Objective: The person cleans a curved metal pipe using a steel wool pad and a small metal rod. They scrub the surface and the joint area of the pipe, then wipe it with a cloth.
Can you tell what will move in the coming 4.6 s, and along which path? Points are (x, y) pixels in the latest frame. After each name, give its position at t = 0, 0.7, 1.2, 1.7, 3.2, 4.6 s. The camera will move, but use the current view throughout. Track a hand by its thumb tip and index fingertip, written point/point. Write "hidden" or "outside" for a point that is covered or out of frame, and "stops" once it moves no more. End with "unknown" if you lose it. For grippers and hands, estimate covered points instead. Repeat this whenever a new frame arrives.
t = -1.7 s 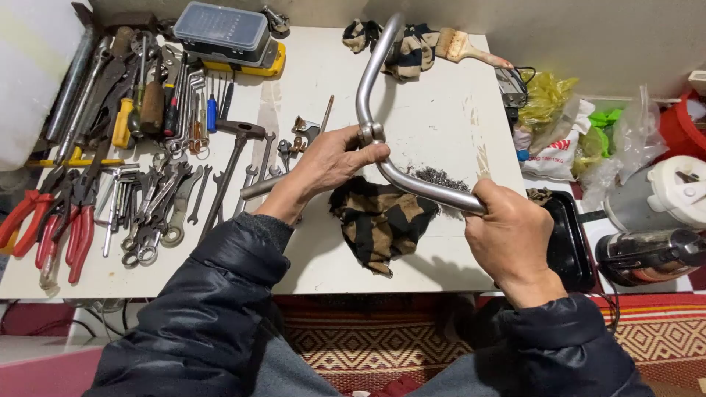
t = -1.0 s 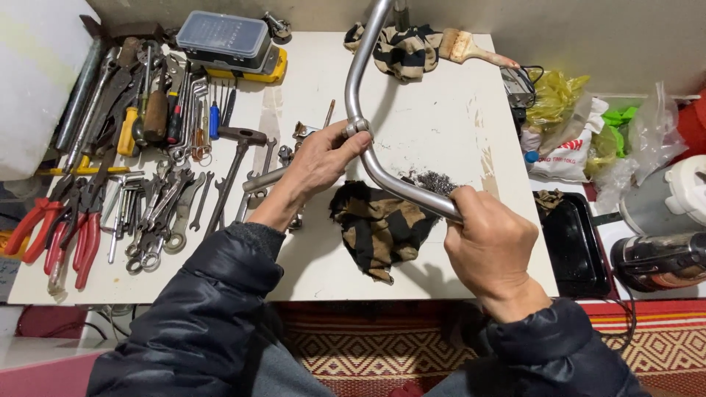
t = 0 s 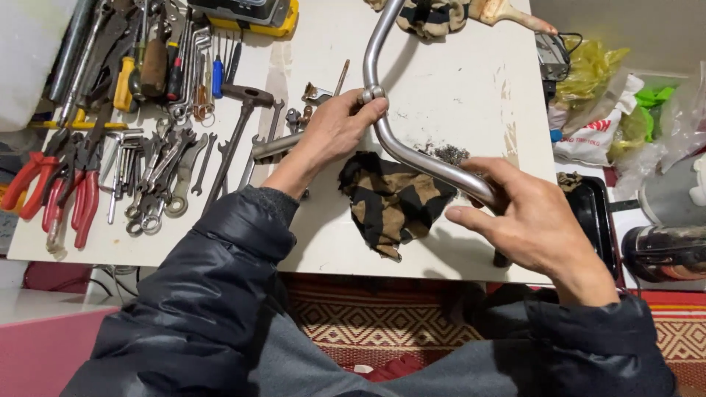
long L-shaped hex key: (116, 185) (116, 185) (116, 185) (109, 180) (445, 133) (442, 130)
left hand: (385, 101)/(378, 99) (182, 89)/(187, 87) (97, 173)/(96, 165) (97, 208)/(93, 194) (422, 207)/(408, 200) (372, 111)/(365, 96)
right hand: (453, 212)/(463, 166) (462, 199)/(469, 173) unknown

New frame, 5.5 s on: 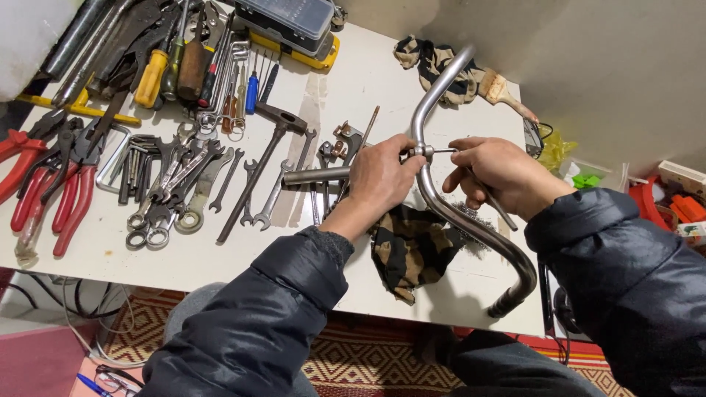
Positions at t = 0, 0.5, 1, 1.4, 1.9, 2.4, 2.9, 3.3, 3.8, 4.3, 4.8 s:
long L-shaped hex key: (484, 190) (486, 187) (494, 156) (481, 129) (493, 116) (492, 107) (491, 123) (493, 130) (487, 133) (483, 134) (498, 128)
left hand: (422, 163)/(416, 148) (438, 152)/(438, 152) (441, 147)/(430, 159) (440, 155)/(432, 150) (444, 156)/(439, 145) (439, 159)/(434, 141) (438, 159)/(436, 141) (438, 158)/(436, 142) (439, 159)/(436, 144) (436, 157)/(439, 149) (455, 162)/(459, 141)
right hand: (454, 155)/(455, 149) (453, 150)/(455, 147) (487, 163)/(467, 146) (469, 133)/(456, 132) (474, 131)/(465, 132) (476, 124)/(464, 129) (476, 136)/(460, 131) (472, 137)/(461, 134) (469, 139)/(459, 137) (468, 138)/(459, 140) (490, 83)/(487, 146)

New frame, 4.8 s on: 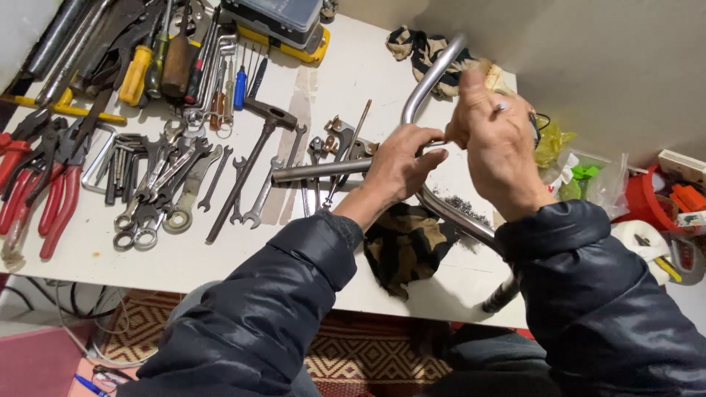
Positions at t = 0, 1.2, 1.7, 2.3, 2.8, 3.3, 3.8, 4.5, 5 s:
long L-shaped hex key: (481, 121) hidden (451, 131) (456, 138) (445, 133) (451, 139) (446, 130) (452, 140) (449, 136)
left hand: (441, 156)/(449, 135) (444, 144)/(447, 145) (433, 160)/(445, 138) (425, 158)/(448, 139) (425, 159)/(447, 140) (432, 160)/(448, 140) (428, 157)/(449, 140) (428, 152)/(450, 140) (455, 124)/(425, 156)
right hand: (471, 75)/(471, 140) (471, 110)/(482, 135) (451, 133)/(471, 140) (475, 125)/(481, 138) (458, 127)/(474, 158) (465, 141)/(480, 153) (461, 131)/(458, 151) (468, 143)/(455, 148) (444, 155)/(443, 165)

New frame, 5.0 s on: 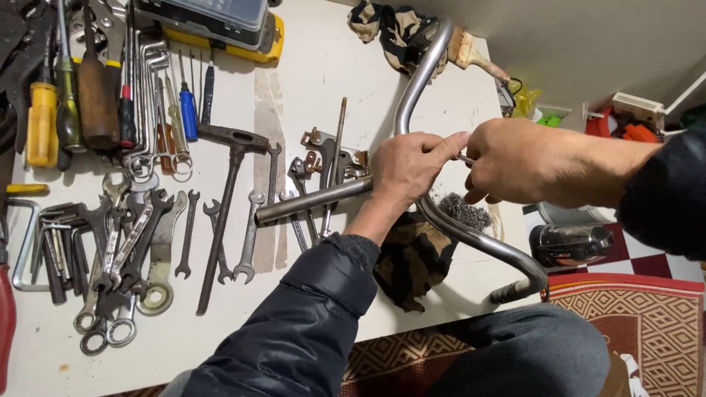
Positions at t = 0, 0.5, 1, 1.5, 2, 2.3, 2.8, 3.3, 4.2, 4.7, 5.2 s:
curved metal handlebar with stem: (408, 160) (407, 161) (421, 165) (433, 174) stops
long L-shaped hex key: (472, 163) (476, 174) (471, 190) (474, 201) (477, 207) (483, 212) (481, 208) (486, 209) (491, 220) (480, 222) (486, 219)
left hand: (467, 138)/(432, 172) (460, 128)/(446, 162) (436, 112)/(462, 157) (457, 121)/(473, 159) (449, 122)/(469, 155) stops
right hand: (471, 188)/(467, 196) (482, 190)/(475, 188) (466, 223)/(472, 212) (457, 215)/(467, 200) (479, 236)/(465, 201) (481, 219)/(467, 183) (481, 215)/(472, 178) (487, 214)/(475, 181) (483, 222)/(466, 193) (473, 195)/(468, 162) (476, 197)/(467, 169)

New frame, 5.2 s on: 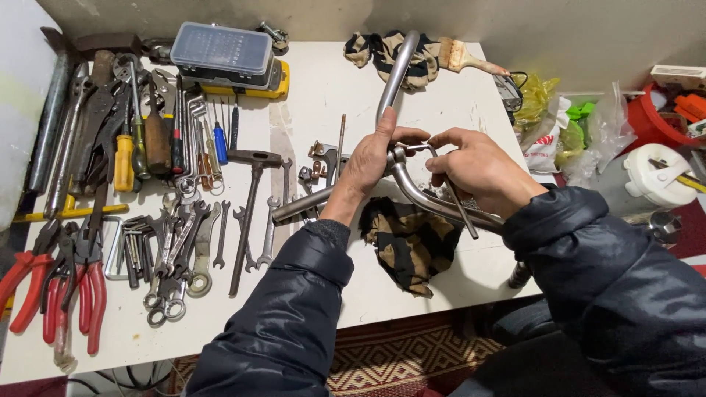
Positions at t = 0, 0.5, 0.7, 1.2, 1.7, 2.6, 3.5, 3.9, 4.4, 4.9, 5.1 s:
curved metal handlebar with stem: (396, 153) (393, 153) (392, 153) (394, 153) (393, 156) (424, 122) (438, 148) (438, 147) (417, 131) (403, 129) (402, 130)
long L-shaped hex key: (450, 187) (461, 167) (464, 132) (474, 84) (512, 104) (627, 169) (534, 139) (531, 130) (499, 106) (461, 80) (447, 81)
left hand: (392, 108)/(428, 132) (425, 155)/(424, 137) (423, 154)/(424, 142) (424, 153)/(392, 112) (390, 163)/(402, 184) (407, 95)/(434, 134) (438, 117)/(434, 154) (438, 117)/(437, 156) (412, 99)/(417, 138) (394, 99)/(400, 138) (395, 104)/(401, 139)
right hand: (433, 167)/(430, 147) (430, 146)/(425, 145) (447, 135)/(428, 136) (446, 116)/(442, 119) (485, 136)/(477, 130) (562, 199)/(555, 188) (492, 159)/(495, 152) (492, 148)/(492, 144) (470, 123)/(468, 120) (440, 111)/(436, 106) (436, 112)/(430, 108)

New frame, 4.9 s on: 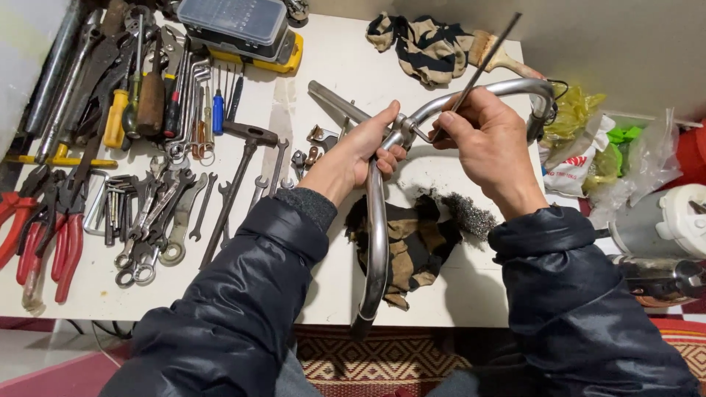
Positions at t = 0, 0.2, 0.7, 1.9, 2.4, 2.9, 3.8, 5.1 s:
curved metal handlebar with stem: (404, 127) (403, 128) (403, 130) (404, 140) (403, 144) (405, 152) (410, 159) (414, 163)
long L-shaped hex key: (472, 82) (456, 80) (475, 89) (466, 85) (458, 90) (459, 109) (404, 188) (397, 214)
left hand: (398, 92)/(399, 136) (399, 98)/(402, 137) (397, 100)/(402, 139) (398, 111)/(404, 146) (405, 116)/(410, 155) (404, 126)/(411, 161) (412, 131)/(405, 168) (416, 142)/(410, 174)
right hand: (443, 114)/(439, 107) (438, 114)/(432, 108) (448, 114)/(445, 109) (439, 102)/(450, 84) (499, 28)/(464, 69) (502, 50)/(466, 90) (376, 204)/(378, 200) (392, 205)/(382, 206)

